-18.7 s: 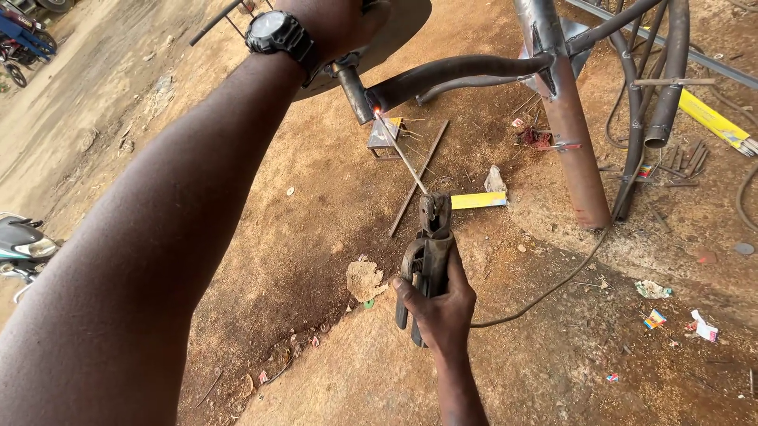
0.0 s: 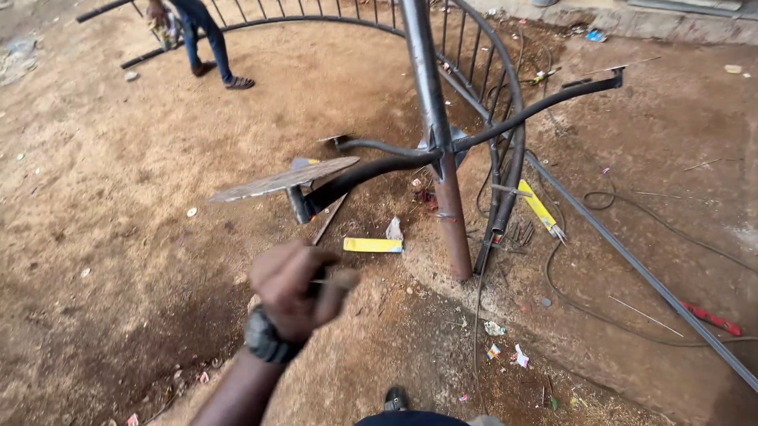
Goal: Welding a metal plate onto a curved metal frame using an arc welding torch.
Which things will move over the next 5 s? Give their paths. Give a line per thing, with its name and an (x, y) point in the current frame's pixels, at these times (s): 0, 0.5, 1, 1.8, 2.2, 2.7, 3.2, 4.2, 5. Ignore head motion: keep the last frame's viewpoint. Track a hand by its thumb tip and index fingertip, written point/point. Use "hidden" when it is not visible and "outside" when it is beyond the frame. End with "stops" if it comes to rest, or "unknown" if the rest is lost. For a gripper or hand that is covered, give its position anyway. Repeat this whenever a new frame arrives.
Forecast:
left hand: (340, 270)/(325, 266) (586, 287)/(533, 239) outside outside outside outside outside outside/(575, 419) outside

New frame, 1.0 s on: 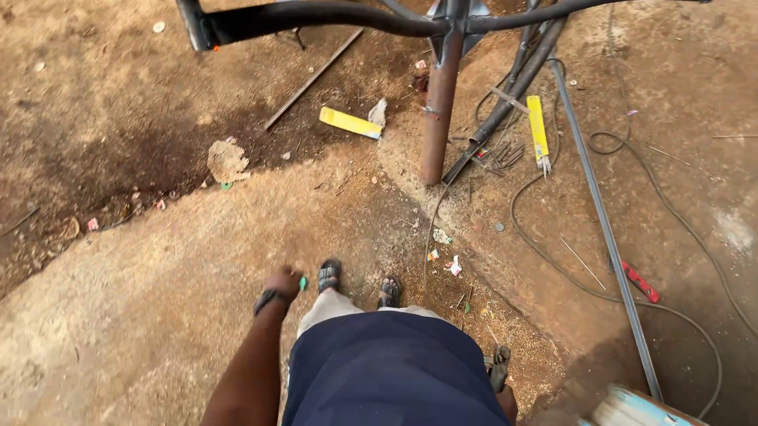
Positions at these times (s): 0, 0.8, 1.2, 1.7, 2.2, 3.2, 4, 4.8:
welding electrode holder with rod: (499, 369) (509, 326) outside outside (513, 397) (524, 380) stops
short welding rod stub: hidden hidden hidden hidden hidden (512, 337) (512, 337) (496, 333)
left hand: (303, 276)/(293, 278) outside (256, 418)/(248, 418) (322, 373)/(312, 369) (439, 355)/(429, 349) (474, 308)/(485, 301) (484, 315)/(486, 309) (479, 340)/(486, 340)
right hand: (483, 404)/(499, 409) (496, 338)/(512, 325) outside outside (508, 390)/(513, 390) (518, 374)/(518, 374) stops

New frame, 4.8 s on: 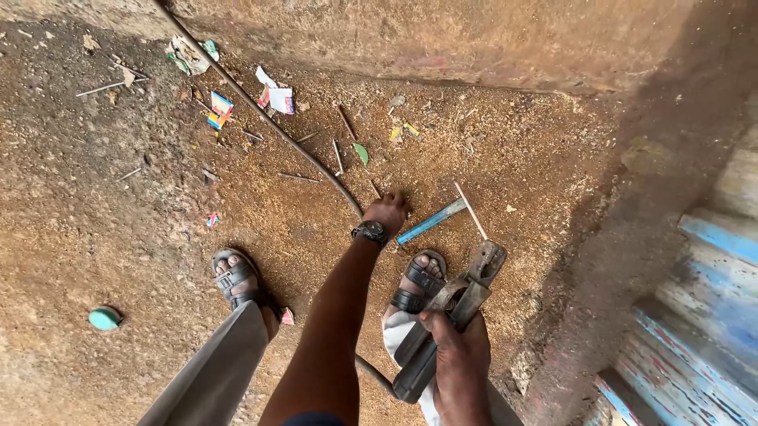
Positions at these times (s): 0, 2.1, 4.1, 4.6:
welding electrode holder with rod: (450, 319) (589, 368) hidden hidden
short welding rod stub: (403, 206) outside outside hidden
left hand: (398, 219)/(410, 208) outside outside outside
right hand: (433, 317)/(439, 303) (524, 385)/(552, 354) unknown

